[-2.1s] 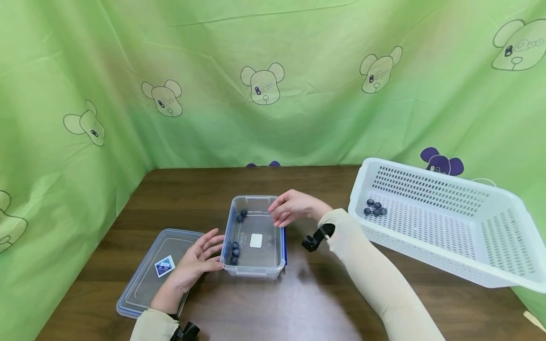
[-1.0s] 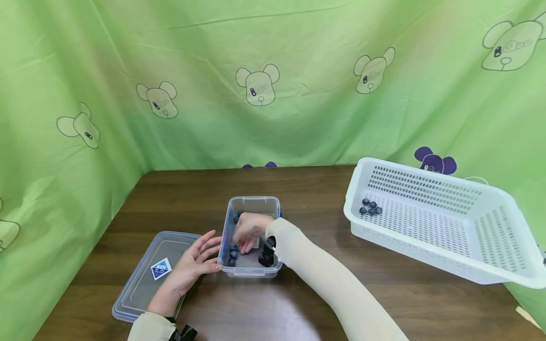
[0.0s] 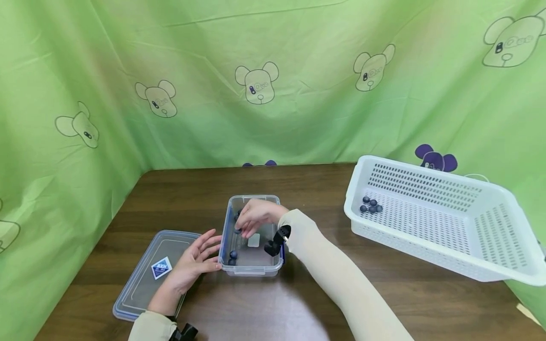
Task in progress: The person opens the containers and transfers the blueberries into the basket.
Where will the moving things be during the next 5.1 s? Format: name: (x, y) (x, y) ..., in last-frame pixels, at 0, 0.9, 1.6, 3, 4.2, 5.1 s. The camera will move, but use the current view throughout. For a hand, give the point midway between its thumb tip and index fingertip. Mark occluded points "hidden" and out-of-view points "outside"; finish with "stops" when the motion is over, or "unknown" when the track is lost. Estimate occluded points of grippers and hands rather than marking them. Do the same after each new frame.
blueberry: (238, 230) (306, 182) (366, 175) (371, 209) hidden (371, 210)
right hand: (252, 228) (321, 181) (384, 174) (385, 205) (341, 179) (254, 230)

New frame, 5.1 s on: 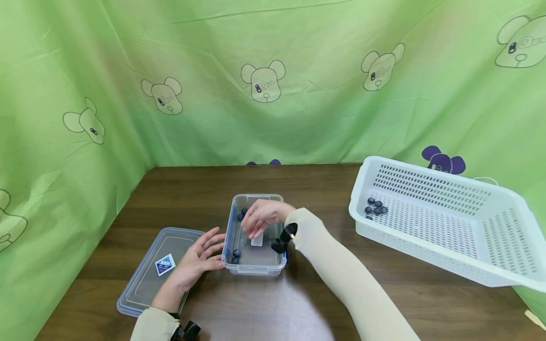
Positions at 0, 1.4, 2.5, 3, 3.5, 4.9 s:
blueberry: (236, 253) (239, 253) (284, 199) (324, 179) (372, 174) (376, 212)
right hand: (258, 229) (252, 250) (298, 199) (342, 177) (390, 173) (389, 203)

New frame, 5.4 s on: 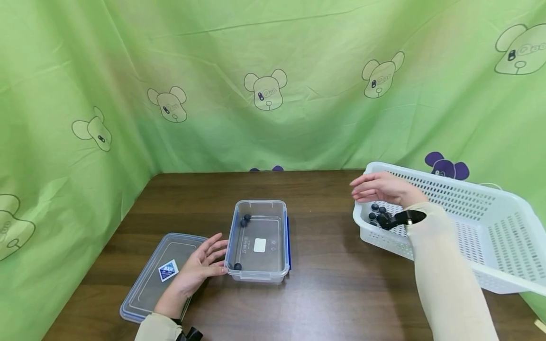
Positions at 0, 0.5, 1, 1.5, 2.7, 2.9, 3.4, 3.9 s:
blueberry: (237, 267) (237, 267) (237, 267) (237, 267) (238, 251) (243, 237) (280, 201) hidden
right hand: (369, 186) (316, 206) (274, 224) (255, 257) (254, 250) (258, 236) (296, 201) unknown

